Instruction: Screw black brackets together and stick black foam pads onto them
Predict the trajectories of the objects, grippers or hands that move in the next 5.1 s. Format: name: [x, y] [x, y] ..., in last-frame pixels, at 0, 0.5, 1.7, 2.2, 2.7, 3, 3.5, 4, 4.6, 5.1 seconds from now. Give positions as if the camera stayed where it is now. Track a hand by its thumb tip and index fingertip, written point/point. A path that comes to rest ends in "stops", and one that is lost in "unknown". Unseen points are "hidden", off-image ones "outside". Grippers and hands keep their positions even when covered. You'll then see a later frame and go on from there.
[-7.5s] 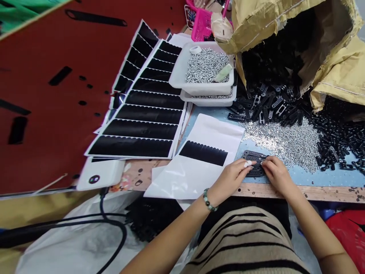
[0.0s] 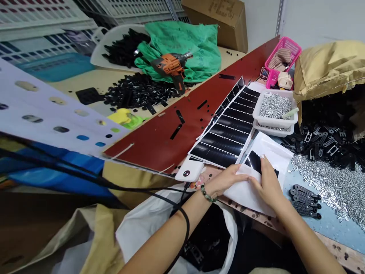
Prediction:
bunch of black brackets: [305, 202] [305, 202] [305, 202] [305, 202] [308, 194] stops
white backing sheet with foam pads: [259, 174] [256, 164] [257, 170] stops
strip of black foam pads: [255, 161] [254, 154] [254, 167] [279, 188] [293, 227] [294, 226] [295, 221] [289, 217] [291, 214] [291, 212]
left hand: [251, 176]/[251, 173] [252, 165]/[257, 159] [253, 155]/[266, 165] [285, 190]/[292, 179] [292, 220]/[302, 213] [291, 220]/[302, 212] [295, 220]/[305, 212] [288, 213]/[297, 203] [292, 209]/[301, 204] [291, 206]/[301, 197]
right hand: [251, 178]/[260, 157] [249, 159]/[253, 148] [252, 168]/[256, 160] [300, 190]/[302, 192] [310, 205]/[310, 206] [310, 206]/[310, 207] [309, 213]/[310, 204] [307, 198]/[306, 199] [304, 205]/[305, 197] [313, 193]/[312, 193]

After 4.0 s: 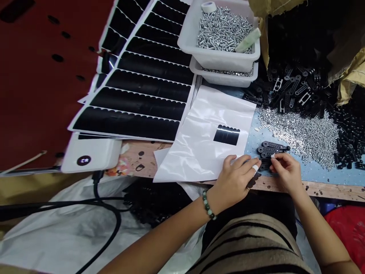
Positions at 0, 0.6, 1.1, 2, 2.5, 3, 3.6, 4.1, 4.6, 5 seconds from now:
strip of black foam pads: [253, 180] [254, 178] [255, 175] [250, 169] [247, 165] [252, 174] [253, 174] [244, 160] [254, 169] hidden
left hand: [251, 177]/[262, 166] [256, 173]/[266, 166] [255, 170]/[266, 159] [253, 163]/[269, 156] [250, 161]/[263, 143] [250, 170]/[262, 157] [252, 168]/[264, 153] [249, 157]/[262, 139] [254, 162]/[266, 151] [258, 160]/[270, 147]
right hand: [272, 159]/[271, 160] [268, 168]/[269, 160] [278, 153]/[277, 153] [268, 166]/[264, 167] [265, 164]/[260, 162] [271, 148]/[270, 150] [270, 149]/[274, 148] [270, 156]/[267, 153] [277, 145]/[275, 147] [276, 144]/[279, 141]

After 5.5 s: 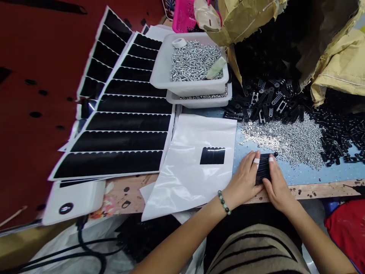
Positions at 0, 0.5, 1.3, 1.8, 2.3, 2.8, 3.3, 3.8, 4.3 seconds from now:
bunch of black brackets: [263, 167] [267, 169] [259, 174] [259, 170] [259, 172] [254, 165] stops
left hand: [263, 182]/[262, 153] [267, 180]/[265, 155] [248, 168]/[256, 168] [255, 178]/[258, 156] [261, 189]/[252, 158] [251, 198]/[261, 186] [259, 205]/[259, 183] [249, 200]/[248, 182] [248, 199]/[251, 181]
right hand: [266, 182]/[270, 161] [278, 181]/[276, 165] [266, 153]/[266, 164] [263, 163]/[257, 154] [274, 173]/[272, 174] [267, 174]/[266, 177] [263, 181]/[263, 170] [260, 175]/[259, 172] [257, 172]/[257, 173]

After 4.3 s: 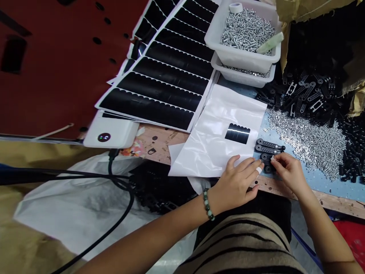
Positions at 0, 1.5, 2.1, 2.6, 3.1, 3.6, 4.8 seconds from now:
white backing sheet with foam pads: [220, 132] [220, 132] [210, 138] [213, 140] [186, 135] [208, 136] [203, 134]
left hand: [258, 183]/[266, 168] [209, 203]/[220, 205] [213, 152]/[208, 138] [208, 148]/[218, 134] [148, 142]/[99, 121] [203, 154]/[216, 142] [254, 157]/[262, 150]
right hand: [272, 161]/[271, 162] [222, 180]/[213, 172] [232, 154]/[234, 134] [230, 144]/[231, 135] [227, 129]/[219, 126] [221, 147]/[221, 139] [286, 151]/[290, 148]

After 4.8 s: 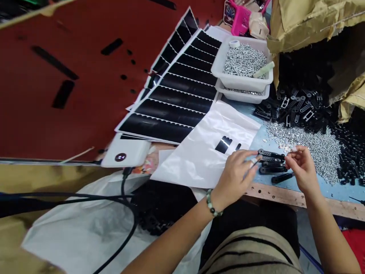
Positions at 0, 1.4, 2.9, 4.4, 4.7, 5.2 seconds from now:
bunch of black brackets: [273, 164] [272, 163] [267, 163] [266, 171] [266, 171] [271, 164]
single black foam pad: [238, 148] [238, 148] [238, 148] [235, 154] [256, 145] [267, 152]
left hand: [257, 165]/[263, 159] [262, 178]/[272, 167] [257, 171]/[264, 162] [241, 171]/[233, 154] [240, 165]/[235, 150] [262, 165]/[267, 157]
right hand: [285, 157]/[288, 154] [280, 161]/[279, 165] [269, 157]/[268, 159] [241, 154]/[241, 150] [262, 145]/[263, 142] [275, 152]/[273, 154]

